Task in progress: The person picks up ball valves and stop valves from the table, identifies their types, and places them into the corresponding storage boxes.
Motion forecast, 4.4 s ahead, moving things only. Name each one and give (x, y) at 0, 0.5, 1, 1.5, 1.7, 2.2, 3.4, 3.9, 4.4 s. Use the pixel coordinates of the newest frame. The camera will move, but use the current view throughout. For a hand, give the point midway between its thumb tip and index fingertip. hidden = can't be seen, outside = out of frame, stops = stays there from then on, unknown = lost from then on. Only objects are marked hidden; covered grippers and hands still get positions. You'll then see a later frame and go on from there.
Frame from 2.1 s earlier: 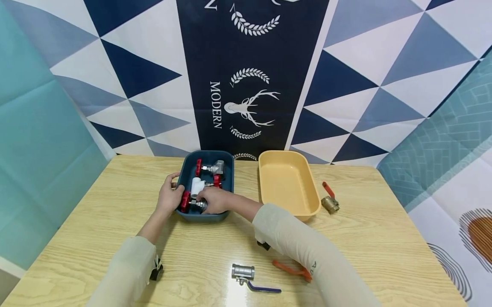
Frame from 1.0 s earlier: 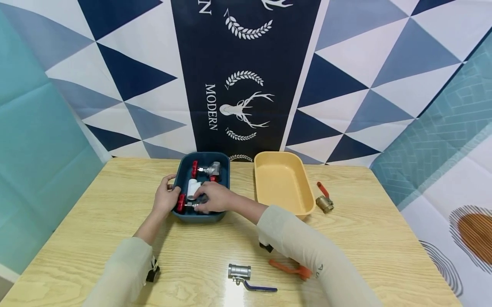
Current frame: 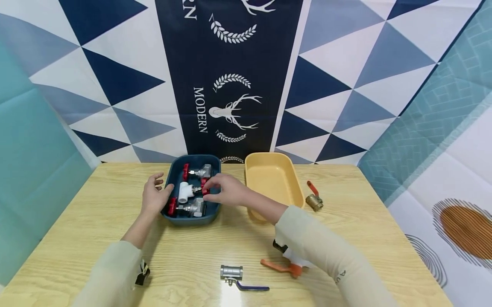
left hand: (174, 179) (175, 170) (193, 164) (210, 164) (217, 166) (230, 169) (250, 173) (253, 176) (254, 178)
right hand: (212, 194) (229, 188) (252, 182) (274, 180) (283, 180) (302, 181) (324, 188) (327, 191) (328, 193)

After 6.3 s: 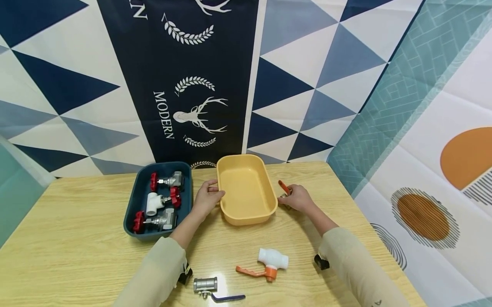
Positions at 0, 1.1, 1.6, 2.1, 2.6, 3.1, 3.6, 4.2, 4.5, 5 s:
brass ball valve with red lever: (286, 194) (290, 192) (292, 191) (293, 187) (291, 183) (287, 181) (284, 179) (279, 178) (276, 176) (266, 173)
right hand: (290, 197) (294, 195) (295, 193) (296, 191) (295, 188) (290, 185) (286, 182) (280, 178) (277, 176) (267, 173)

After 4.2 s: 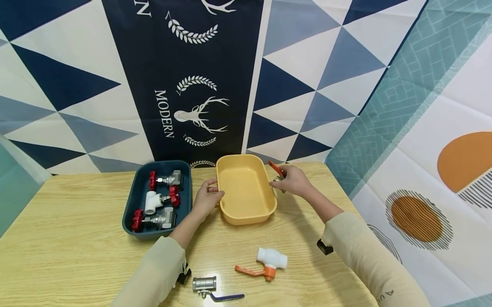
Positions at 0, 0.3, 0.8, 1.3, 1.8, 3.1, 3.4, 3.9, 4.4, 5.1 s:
brass ball valve with red lever: (279, 178) (276, 176) (266, 174) (262, 172) (257, 171) (247, 170) (246, 169) (244, 172) stops
right hand: (280, 178) (277, 177) (267, 174) (262, 172) (258, 172) (247, 169) (246, 169) (244, 171) (245, 174) (244, 176)

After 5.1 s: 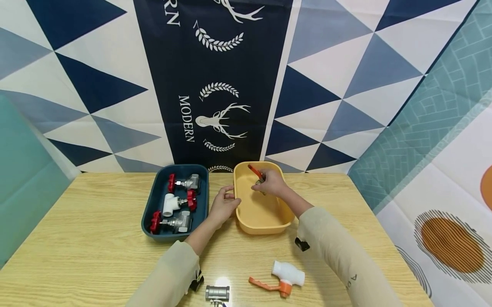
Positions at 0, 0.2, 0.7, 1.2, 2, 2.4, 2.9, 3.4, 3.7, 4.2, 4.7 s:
right hand: (261, 183) (262, 183) (263, 187) (265, 187) (265, 187) (266, 186) (266, 183) (265, 182) (267, 179) (274, 182) (280, 185)

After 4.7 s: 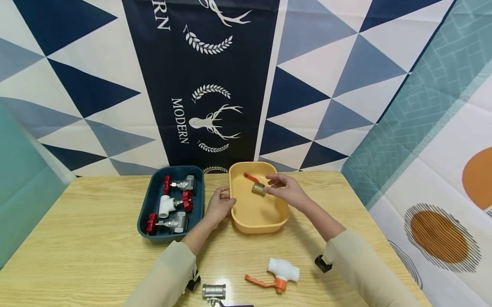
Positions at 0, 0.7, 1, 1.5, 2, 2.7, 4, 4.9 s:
right hand: (274, 184) (283, 194) (284, 198) (287, 207) (286, 212) (283, 236) (280, 266) (277, 277)

